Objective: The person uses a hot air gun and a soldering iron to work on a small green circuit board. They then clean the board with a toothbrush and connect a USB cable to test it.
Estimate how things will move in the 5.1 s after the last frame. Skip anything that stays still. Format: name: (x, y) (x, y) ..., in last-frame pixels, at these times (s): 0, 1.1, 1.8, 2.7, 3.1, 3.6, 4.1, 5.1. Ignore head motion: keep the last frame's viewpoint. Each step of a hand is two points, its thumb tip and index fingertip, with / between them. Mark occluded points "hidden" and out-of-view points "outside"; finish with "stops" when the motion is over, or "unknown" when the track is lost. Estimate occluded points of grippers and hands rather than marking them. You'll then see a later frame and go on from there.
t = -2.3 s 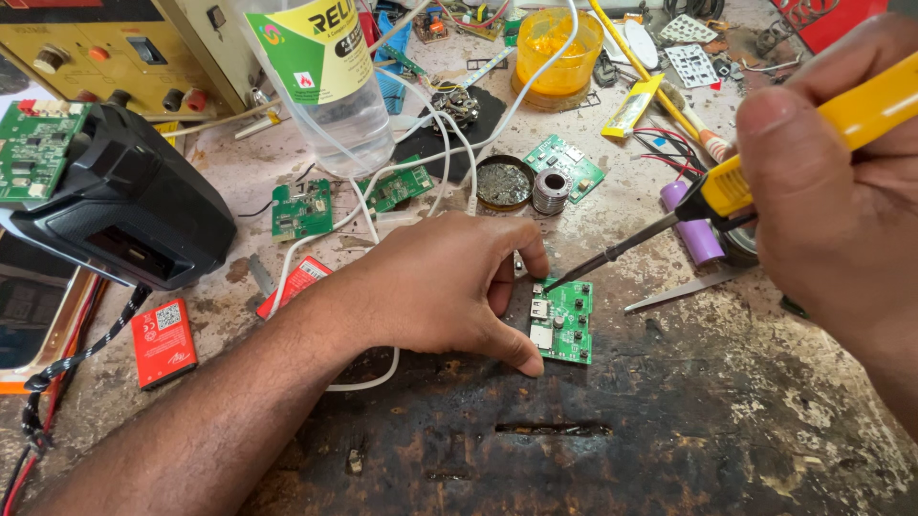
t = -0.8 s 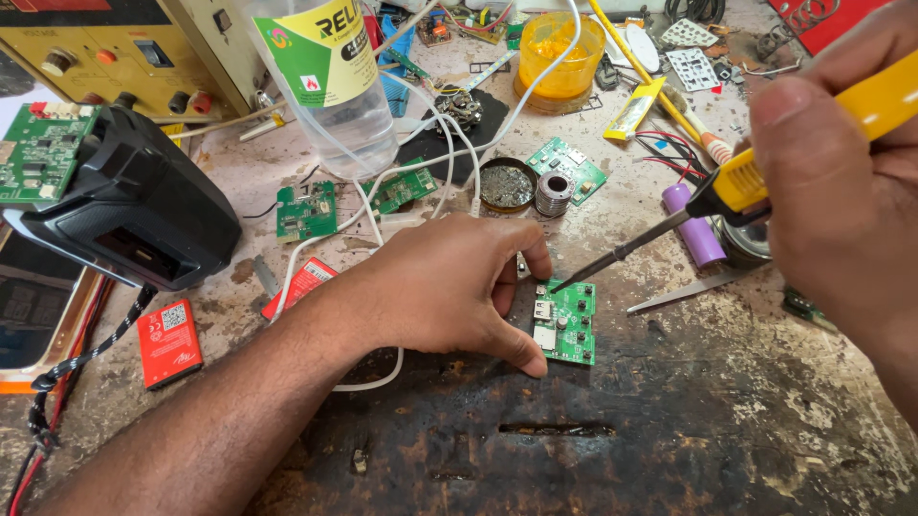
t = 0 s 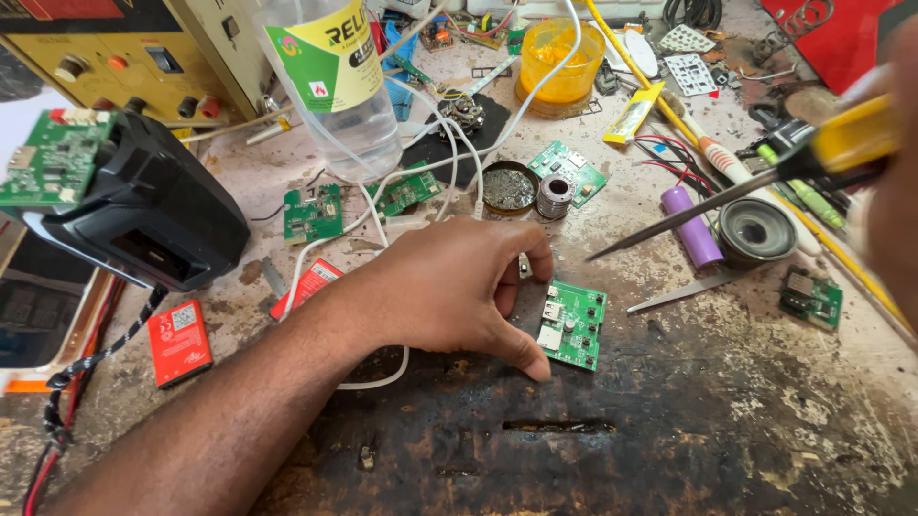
small green circuit board with USB port: (572, 324) (568, 292) (562, 286) (555, 290) (555, 289) (551, 293) stops
yellow soldering iron: (839, 143) hidden (869, 250) (703, 154) (678, 168) (820, 347) (793, 345) (803, 344)
left hand: (538, 381)/(535, 281) (562, 338)/(547, 264) (561, 321)/(520, 282) (557, 326)/(501, 303) (554, 327)/(499, 300) (545, 327)/(497, 301) stops
right hand: (855, 80)/(859, 115) (845, 476)/(852, 487) (823, 271)/(837, 267) (660, 134)/(685, 153) (632, 151)/(658, 162) (798, 313)/(808, 340) (773, 315)/(782, 342) (787, 313)/(793, 334)

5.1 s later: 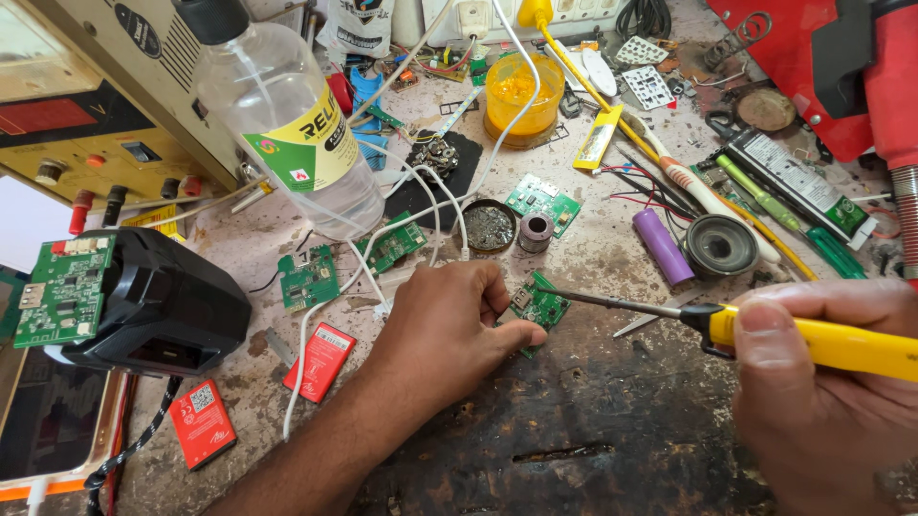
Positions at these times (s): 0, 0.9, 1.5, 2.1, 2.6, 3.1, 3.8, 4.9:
yellow soldering iron: (775, 335) (765, 322) (770, 314) stops
right hand: (758, 309)/(766, 324) (750, 300)/(767, 316) (754, 283)/(773, 304) (751, 289)/(768, 312) (746, 289)/(767, 315) (745, 294)/(772, 317) (745, 288)/(767, 315) (748, 285)/(768, 309)

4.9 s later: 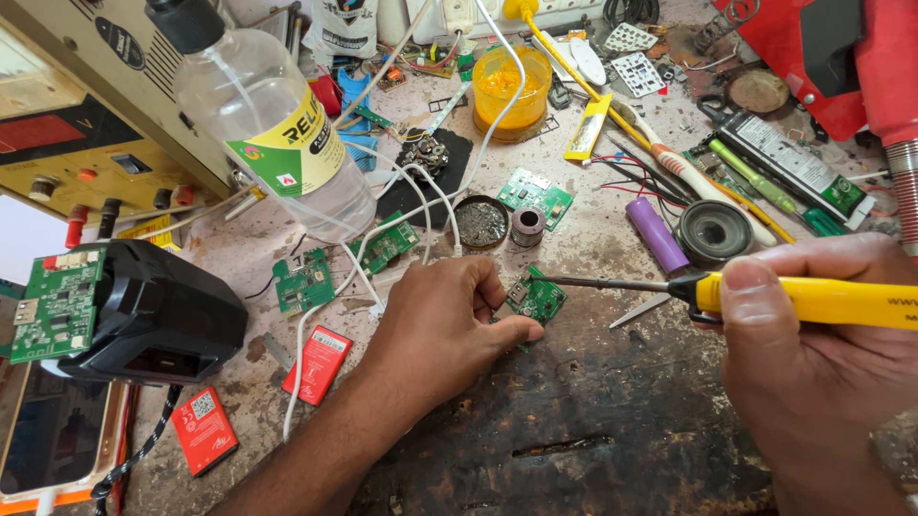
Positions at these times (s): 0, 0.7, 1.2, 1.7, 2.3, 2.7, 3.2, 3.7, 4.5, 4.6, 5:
small green circuit board with USB port: (536, 297) (536, 297) (539, 295) (544, 317) (540, 314) (544, 306) (541, 331) (542, 348) stops
yellow soldering iron: (760, 295) (766, 297) outside outside outside stops
white and orange toothbrush: (664, 155) (664, 155) (664, 155) (664, 155) (672, 165) (703, 71) (702, 365) (677, 372) (645, 358) (679, 371) (643, 352)
left hand: (534, 338)/(485, 319) (532, 336)/(484, 320) (556, 336)/(492, 319) (542, 379)/(500, 328) (537, 370)/(528, 266) (584, 352)/(500, 261) (532, 372)/(536, 310) (532, 378)/(550, 322) stops
right hand: (745, 270)/(767, 293) (755, 269)/(776, 289) outside outside (683, 160)/(692, 150) (704, 137)/(716, 114) (748, 403)/(725, 359) (701, 397)/(680, 361) (684, 380)/(674, 356) (691, 386)/(677, 359) (681, 379)/(676, 355)

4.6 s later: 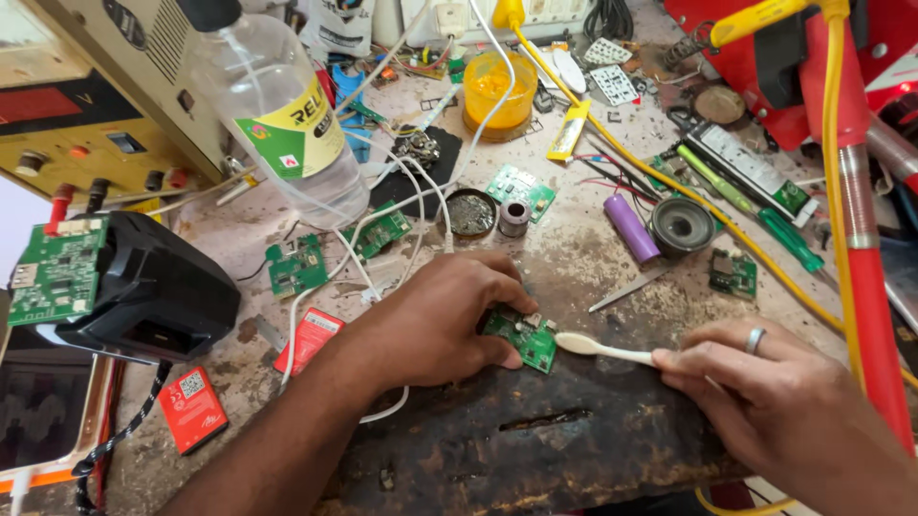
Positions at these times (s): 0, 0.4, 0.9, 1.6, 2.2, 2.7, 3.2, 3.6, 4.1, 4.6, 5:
small green circuit board with USB port: (525, 340) (526, 339) (525, 338) (524, 333) (561, 302) (557, 291) (445, 199) (433, 186) (457, 206) (476, 208) (481, 210)
white and orange toothbrush: (650, 358) (618, 342) (636, 353) (632, 321) hidden hidden (580, 303) stops
purple cylindrical battery with wires: (631, 229) (631, 229) (631, 229) (631, 229) (631, 229) (631, 229) (631, 229) (631, 229) (631, 229) (612, 235) (597, 239)
left hand: (513, 369)/(535, 311) (514, 368)/(532, 313) (512, 364)/(534, 310) (516, 366)/(532, 310) (568, 343)/(555, 270) (566, 329)/(556, 261) (463, 210)/(433, 130) (446, 189)/(423, 140) (470, 222)/(465, 157) (483, 229)/(477, 154) (494, 232)/(484, 159)
right hand: (660, 377)/(648, 352) (651, 370)/(647, 347) (656, 378)/(651, 357) (661, 340)/(660, 318) (613, 284)/(588, 266) (600, 293)/(586, 271) (695, 236)/(682, 240) (647, 205)/(644, 182) (588, 162)/(591, 148) (553, 214)/(541, 206) (537, 224)/(529, 216)

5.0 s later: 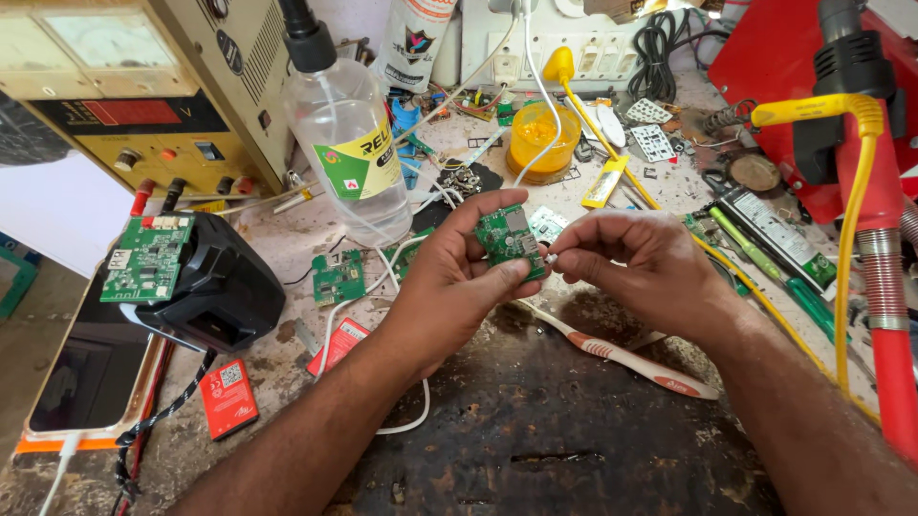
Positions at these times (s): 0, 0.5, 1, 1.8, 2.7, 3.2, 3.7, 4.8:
small green circuit board with USB port: (512, 244) (516, 259) (536, 259) (518, 250) (531, 257) (528, 246) (521, 254) (537, 244)
left hand: (522, 266)/(520, 196) (524, 282)/(523, 219) (554, 295)/(546, 239) (521, 272)/(511, 213) (534, 285)/(515, 225) (520, 274)/(514, 221) (510, 258)/(523, 227) (516, 254)/(536, 220)
right hand: (564, 264)/(557, 255) (569, 256)/(559, 247) (578, 244)/(567, 234) (567, 248)/(554, 231) (551, 258)/(547, 245) (539, 266)/(533, 251) (542, 261)/(544, 253) (541, 258)/(542, 242)

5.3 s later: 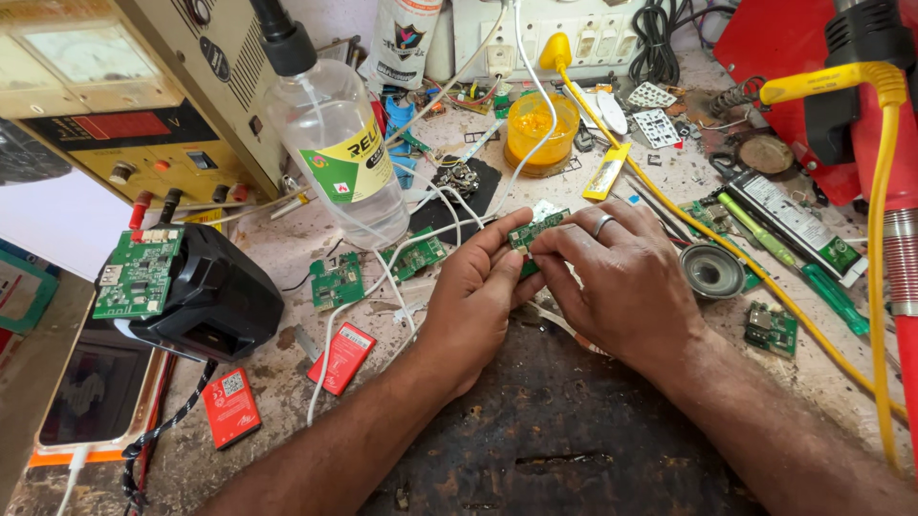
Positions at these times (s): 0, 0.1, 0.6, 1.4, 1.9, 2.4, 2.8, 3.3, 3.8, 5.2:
small green circuit board with USB port: (536, 236) (537, 236) (561, 249) (595, 266) hidden hidden hidden hidden hidden (563, 275)
clear spray bottle with yellow-green label: (339, 153) (339, 153) (339, 153) (339, 153) (341, 146) (296, 154) (274, 162) stops
white USB cable: (333, 315) (333, 315) (333, 315) (358, 303) (359, 306) (359, 306) (362, 305) (366, 304) (362, 302) (333, 315)
left hand: (521, 251)/(536, 213) (521, 252)/(535, 216) (539, 273)/(546, 239) (573, 278)/(590, 250) (571, 292)/(573, 282) (563, 312)/(574, 284) (609, 327)/(631, 278) (626, 370)/(641, 334) (584, 340)/(610, 283) (550, 284)/(555, 239)
right hand: (542, 258)/(544, 250) (541, 260)/(543, 252) (598, 187)/(594, 170) (454, 173)/(444, 170) (348, 191)/(410, 82) (294, 184)/(322, 89) (462, 298)/(437, 288) (475, 329)/(468, 330) (539, 269)/(495, 275) (621, 256)/(606, 230)

